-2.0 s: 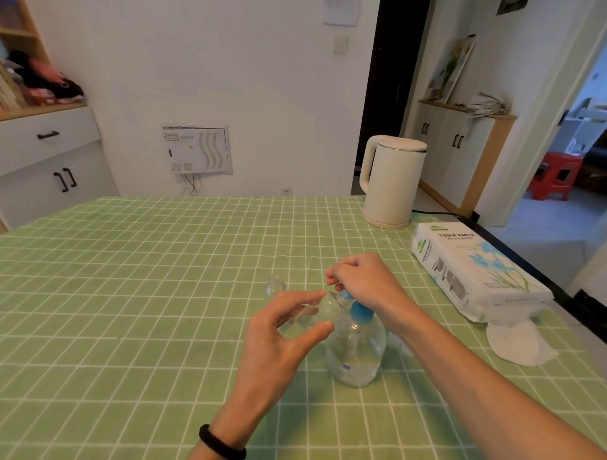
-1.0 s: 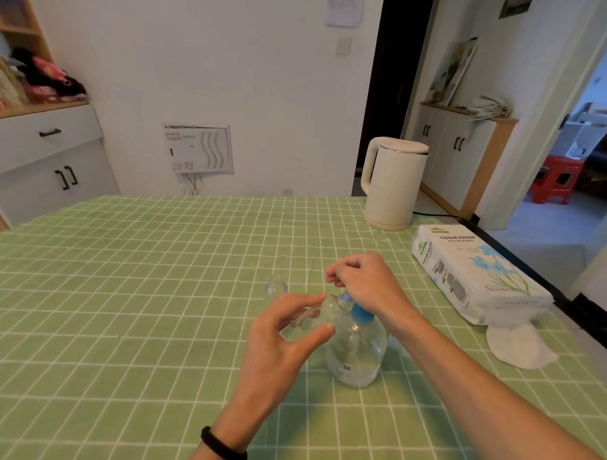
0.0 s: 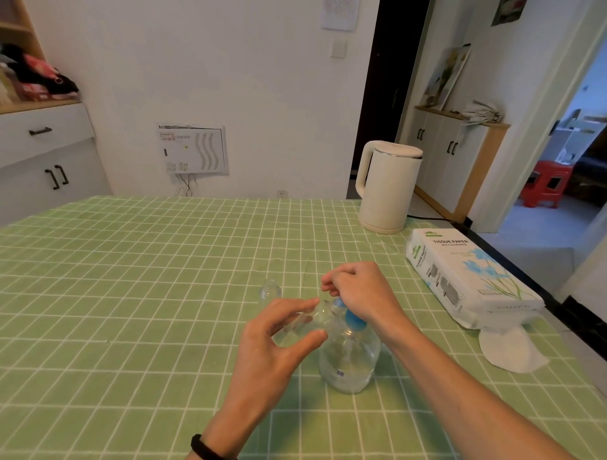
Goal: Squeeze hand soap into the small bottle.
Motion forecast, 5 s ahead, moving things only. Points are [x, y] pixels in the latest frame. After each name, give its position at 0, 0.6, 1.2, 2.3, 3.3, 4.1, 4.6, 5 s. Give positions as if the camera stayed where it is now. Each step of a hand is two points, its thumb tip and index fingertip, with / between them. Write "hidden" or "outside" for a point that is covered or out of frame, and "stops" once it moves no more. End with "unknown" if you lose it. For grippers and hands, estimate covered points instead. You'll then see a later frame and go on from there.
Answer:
left hand: [324, 332]/[318, 299] [325, 333]/[318, 300] [324, 334]/[317, 303] [323, 332]/[316, 300] [322, 328]/[317, 293] [327, 333]/[314, 302] [325, 333]/[309, 310] [327, 329]/[311, 304]
right hand: [333, 278]/[318, 287] [334, 280]/[323, 292] [335, 285]/[323, 293] [333, 282]/[327, 291] [334, 279]/[329, 286] [338, 276]/[337, 284] [339, 284]/[335, 290] [336, 279]/[334, 285]

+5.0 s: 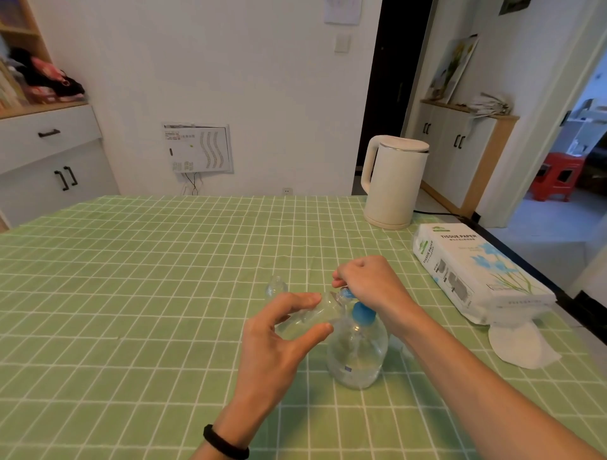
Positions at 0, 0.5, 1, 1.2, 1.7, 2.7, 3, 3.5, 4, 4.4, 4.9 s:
right hand: [342, 275]/[341, 281] [345, 283]/[343, 286] [342, 276]/[342, 282] [343, 282]/[341, 289] [342, 274]/[342, 281] [337, 270]/[324, 280] [340, 278]/[324, 285] [338, 273]/[330, 284] [341, 279]/[338, 288] [342, 277]/[334, 287] [340, 276]/[340, 285]

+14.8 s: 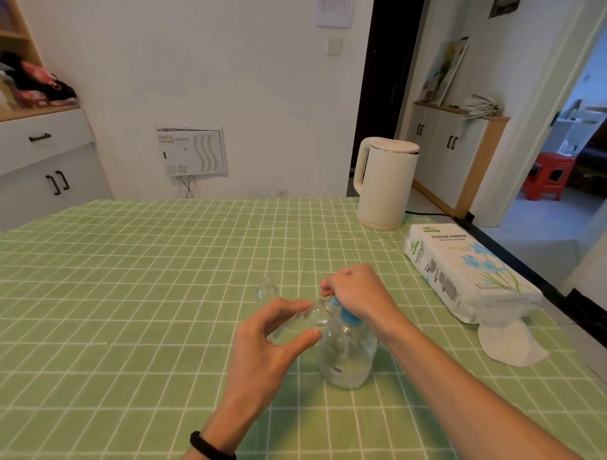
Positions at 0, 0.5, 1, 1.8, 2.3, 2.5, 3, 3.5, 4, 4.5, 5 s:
right hand: [330, 285]/[330, 292] [323, 271]/[313, 285] [325, 274]/[318, 289] [331, 279]/[330, 286] [333, 282]/[330, 287] [332, 282]/[330, 287] [329, 279]/[329, 286] [335, 255]/[320, 269] [353, 275]/[324, 318] [352, 291]/[330, 322] [358, 281]/[331, 329]

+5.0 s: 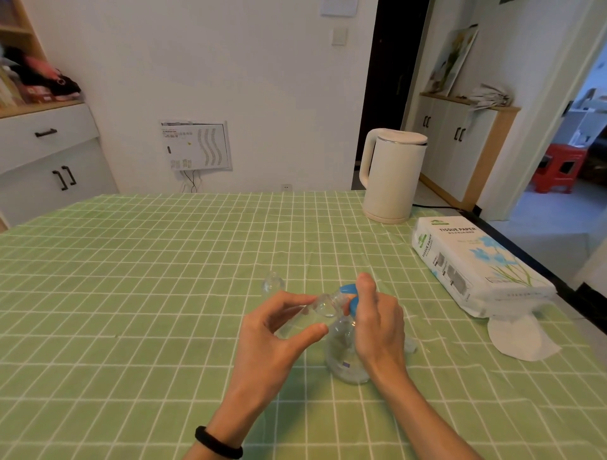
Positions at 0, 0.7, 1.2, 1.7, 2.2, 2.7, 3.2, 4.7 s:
right hand: [366, 275]/[339, 322] [365, 275]/[336, 318] [361, 286]/[335, 316] [361, 281]/[338, 321] [367, 277]/[332, 311] stops

